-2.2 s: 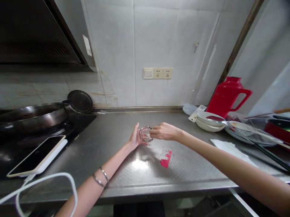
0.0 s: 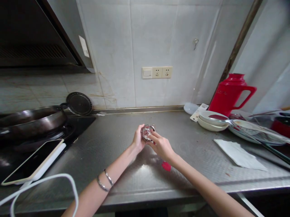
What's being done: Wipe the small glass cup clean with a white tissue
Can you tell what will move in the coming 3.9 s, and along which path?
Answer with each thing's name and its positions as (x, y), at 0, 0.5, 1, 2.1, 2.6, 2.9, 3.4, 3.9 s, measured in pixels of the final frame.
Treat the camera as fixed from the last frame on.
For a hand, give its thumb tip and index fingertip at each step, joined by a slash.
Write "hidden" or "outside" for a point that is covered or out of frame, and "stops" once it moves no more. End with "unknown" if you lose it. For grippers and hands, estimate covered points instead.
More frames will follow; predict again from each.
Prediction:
small glass cup: (148, 133) (146, 137) (146, 136) (146, 135) (147, 141) (147, 135) (147, 135) hidden
small white tissue wad: (148, 132) (148, 138) (145, 137) (146, 135) (147, 142) (146, 136) (149, 136) (144, 137)
left hand: (144, 125)/(150, 128) (148, 127)/(152, 132) (143, 127)/(148, 131) (143, 127)/(148, 130) (146, 129)/(153, 135) (145, 127)/(149, 129) (143, 127)/(148, 127) unknown
right hand: (148, 143)/(146, 138) (155, 140)/(153, 141) (147, 148)/(143, 142) (147, 146)/(143, 141) (154, 145)/(152, 145) (153, 142)/(150, 143) (152, 143)/(148, 142) (152, 140)/(149, 141)

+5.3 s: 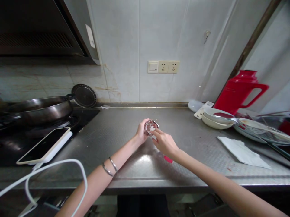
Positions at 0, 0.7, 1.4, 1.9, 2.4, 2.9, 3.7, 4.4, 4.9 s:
right hand: (155, 138)/(150, 134) (160, 133)/(160, 135) (158, 135)/(153, 135) (162, 132)/(156, 132) (153, 135)/(151, 131) (161, 130)/(156, 131) (156, 134)/(152, 131) (155, 135)/(149, 131) (159, 132)/(154, 133)

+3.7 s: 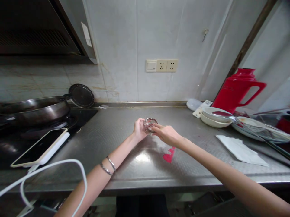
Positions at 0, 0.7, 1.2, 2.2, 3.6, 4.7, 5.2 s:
left hand: (145, 119)/(151, 120) (143, 118)/(148, 121) (146, 119)/(151, 121) (144, 119)/(149, 121) (148, 122)/(153, 124) (149, 124)/(154, 126) (146, 121)/(151, 122)

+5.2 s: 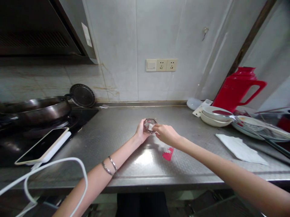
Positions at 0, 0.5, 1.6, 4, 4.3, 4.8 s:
small white tissue wad: (151, 127) (150, 130) (148, 126) (154, 137) (150, 132) (148, 128)
right hand: (158, 132)/(154, 133) (157, 133)/(153, 134) (150, 131)/(149, 132) (155, 140)/(151, 141) (154, 137)/(152, 140) (152, 135)/(148, 134)

